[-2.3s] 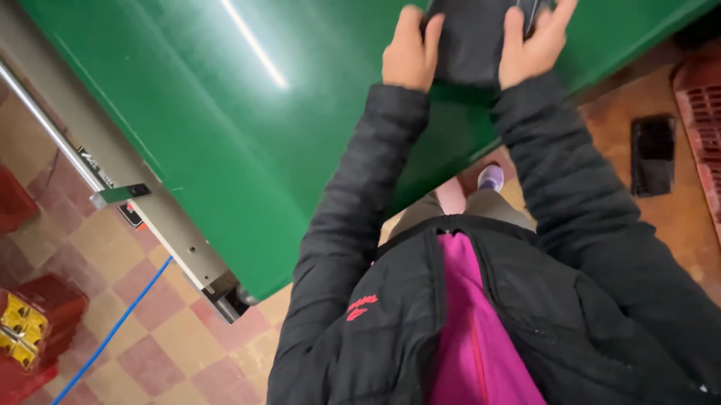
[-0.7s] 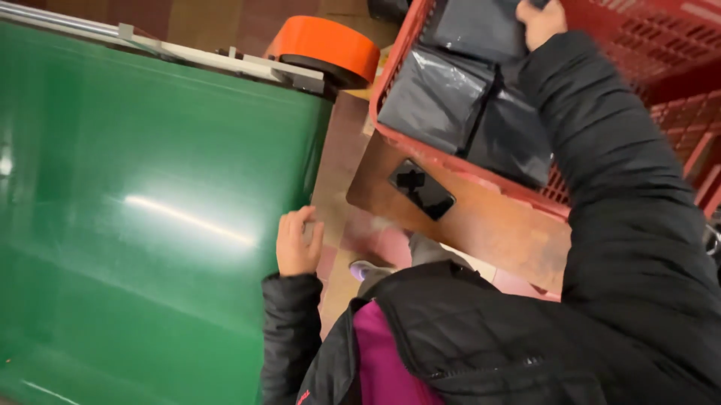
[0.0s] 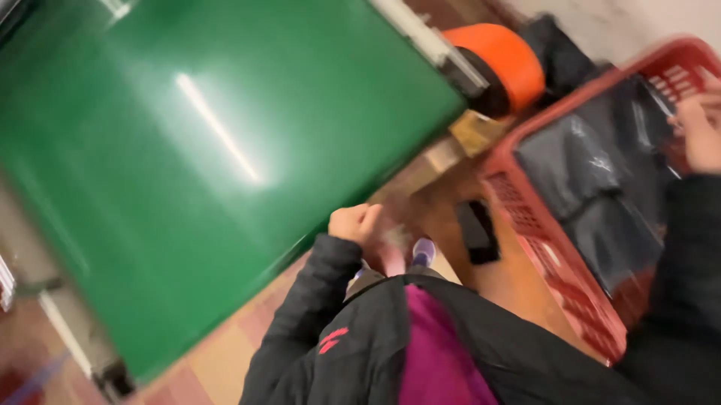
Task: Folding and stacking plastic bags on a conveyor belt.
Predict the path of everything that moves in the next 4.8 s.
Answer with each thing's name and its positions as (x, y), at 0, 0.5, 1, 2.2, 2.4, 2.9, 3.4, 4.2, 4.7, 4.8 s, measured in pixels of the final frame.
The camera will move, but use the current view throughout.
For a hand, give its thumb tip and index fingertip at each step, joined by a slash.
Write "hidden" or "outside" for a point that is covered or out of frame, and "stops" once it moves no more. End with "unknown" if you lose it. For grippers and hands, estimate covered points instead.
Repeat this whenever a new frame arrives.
dark gray plastic bag: hidden hidden (352, 7) (392, 155) (363, 168) (365, 157) (351, 160) (370, 155) (389, 165) (388, 166)
left hand: (380, 207)/(367, 219) (363, 209)/(353, 223) (371, 215)/(362, 223) (376, 256)/(374, 250) (329, 271)/(330, 263) (281, 155)/(274, 153) (328, 168)/(313, 151) (339, 214)/(333, 203) (338, 169)/(348, 184) (348, 180)/(341, 186)
right hand: (679, 108)/(689, 97) (424, 174)/(417, 159) (455, 131)/(457, 117) (472, 157)/(470, 139) (480, 173)/(464, 178) (367, 91)/(380, 95) unknown

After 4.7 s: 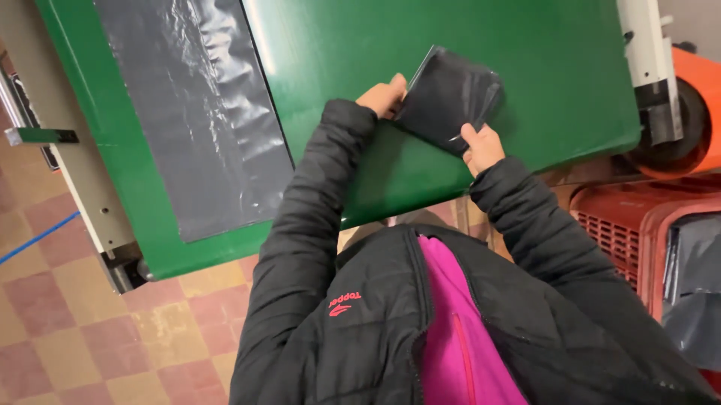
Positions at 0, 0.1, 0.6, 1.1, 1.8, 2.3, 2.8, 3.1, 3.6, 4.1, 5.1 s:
dark gray plastic bag: (448, 99) (447, 100) (474, 82) (482, 101) (482, 101) (482, 101) (482, 101) (482, 101) (482, 101) (482, 101) (429, 88)
dark gray plastic bag: (197, 107) (197, 107) (197, 107) (169, 215) (213, 173) (208, 154) (141, 179) (145, 178) (211, 177) (263, 144) (407, 78)
left hand: (405, 83)/(407, 105) (411, 101)/(398, 104) (364, 163)/(336, 139) (291, 221)/(282, 219) (153, 131)/(150, 123) (158, 90)/(147, 86) (167, 141)/(179, 124) (184, 180)/(154, 159) (277, 182)/(279, 178) (270, 126)/(252, 123) (406, 61)/(382, 44)
right hand: (459, 131)/(453, 126) (466, 121)/(453, 109) (459, 145)/(464, 121) (288, 238)/(266, 206) (299, 97)/(300, 87) (251, 79)/(253, 53) (241, 164)/(224, 164) (266, 168)/(252, 167) (289, 202)/(271, 194) (328, 147)/(325, 140) (444, 73)/(473, 50)

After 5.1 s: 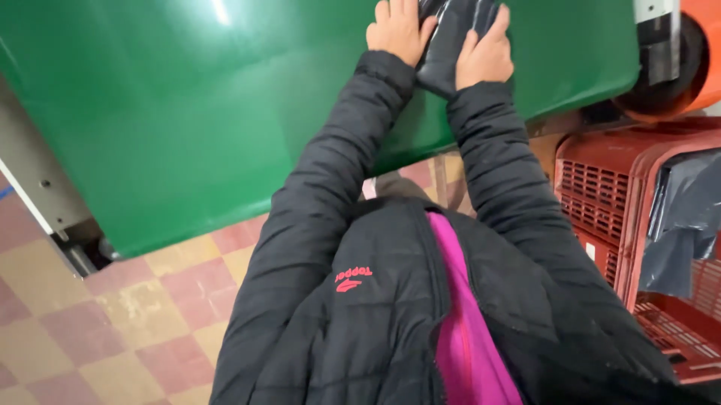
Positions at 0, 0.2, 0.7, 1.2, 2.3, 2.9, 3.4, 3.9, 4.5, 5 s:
dark gray plastic bag: (451, 47) (463, 45) (470, 126) (599, 157) hidden hidden hidden hidden hidden hidden
dark gray plastic bag: (451, 40) (466, 37) (491, 125) (621, 164) hidden hidden hidden hidden hidden hidden
dark gray plastic bag: hidden hidden hidden hidden hidden hidden (480, 16) (495, 25) (436, 36) (424, 35)
left hand: (435, 16)/outside (450, 22)/outside (473, 123)/(504, 106) (481, 191)/(502, 179) (427, 147)/(414, 152) (456, 167)/(442, 150) (463, 136)/(474, 99) (475, 120)/(467, 103) outside outside
right hand: (473, 32)/(509, 7) (484, 36)/(524, 9) (490, 128)/(531, 72) (656, 180)/(670, 171) (516, 143)/(523, 130) (543, 59)/(573, 37) (552, 27)/(597, 2) (609, 22)/outside outside unknown

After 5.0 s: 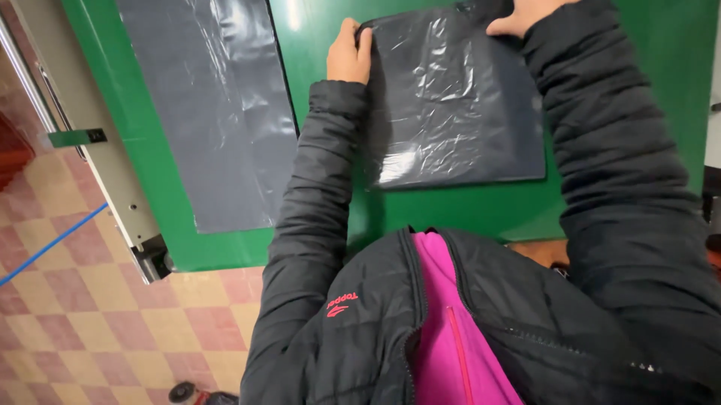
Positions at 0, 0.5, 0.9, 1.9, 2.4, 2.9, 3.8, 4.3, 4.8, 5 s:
dark gray plastic bag: (453, 99) (461, 89) (475, 87) (496, 96) (493, 113) (503, 131) stops
dark gray plastic bag: (212, 107) (212, 107) (212, 107) (212, 107) (212, 107) (225, 178) (296, 119) (284, 120) (268, 144) (261, 151)
left hand: (367, 32)/(358, 32) (398, 66)/(432, 61) (393, 84)/(390, 72) (461, 90)/(449, 95) (380, 162)/(357, 136) (297, 204)/(286, 195) (230, 68)/(224, 65) (253, 94)/(245, 86) (200, 134)/(240, 115) (248, 180)/(232, 158)

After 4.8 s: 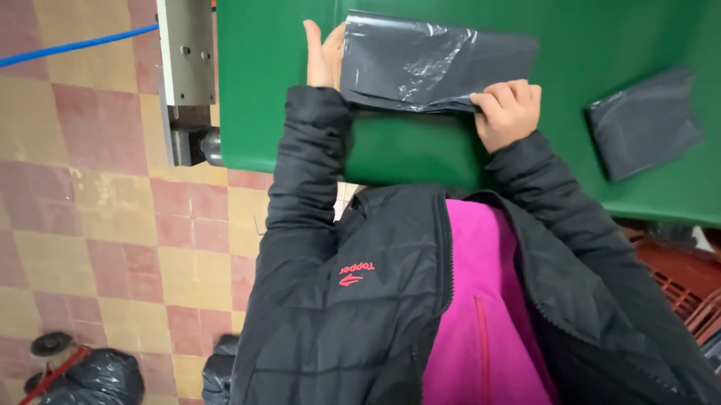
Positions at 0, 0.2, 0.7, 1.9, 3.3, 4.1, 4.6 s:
dark gray plastic bag: (644, 124) (644, 124) (644, 124) (631, 82) hidden outside hidden
dark gray plastic bag: (435, 65) (441, 69) (462, 85) (652, 80) hidden outside hidden
left hand: (310, 23)/(358, 16) (371, 102)/(364, 68) (439, 81)/(431, 92) (668, 32)/(648, 18) (701, 209)/outside (654, 184)/(680, 177) (616, 169)/(590, 160)
right hand: (480, 103)/(475, 96) (481, 106)/(475, 97) (447, 136)/(439, 122) (698, 71)/outside unknown

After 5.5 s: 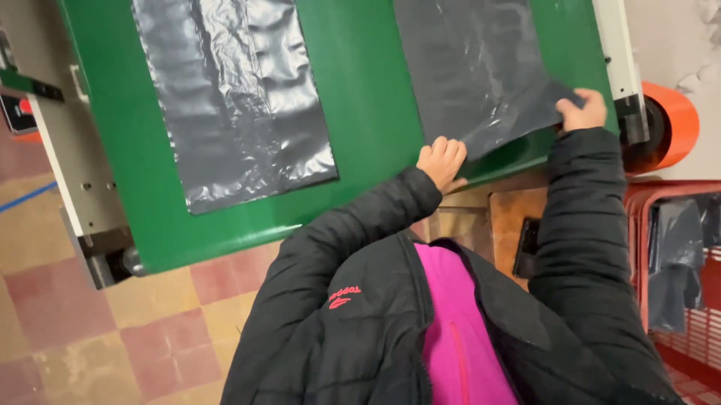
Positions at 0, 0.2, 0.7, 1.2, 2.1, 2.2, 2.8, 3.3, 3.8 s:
dark gray plastic bag: (479, 70) (483, 82) (447, 69) (428, 69) (440, 62) (441, 63) (451, 83) (441, 81) (417, 113)
dark gray plastic bag: (239, 96) (239, 96) (239, 96) (239, 96) (239, 96) (239, 96) (239, 96) (239, 96) (239, 135)
left hand: (460, 180)/(457, 143) (442, 177)/(444, 170) (391, 27)/(385, 26) (365, 18)/(354, 16) (375, 86)/(357, 59) (385, 125)/(392, 97) (432, 95)/(424, 108) (406, 90)/(391, 84) (293, 195)/(272, 164)
right hand: (557, 104)/(573, 91) (576, 126)/(578, 113) (524, 40)/(522, 41) (456, 19)/outside (471, 102)/(465, 93) (469, 103)/(464, 94) (438, 141)/(430, 130) (470, 116)/(469, 108) (320, 148)/(304, 134)

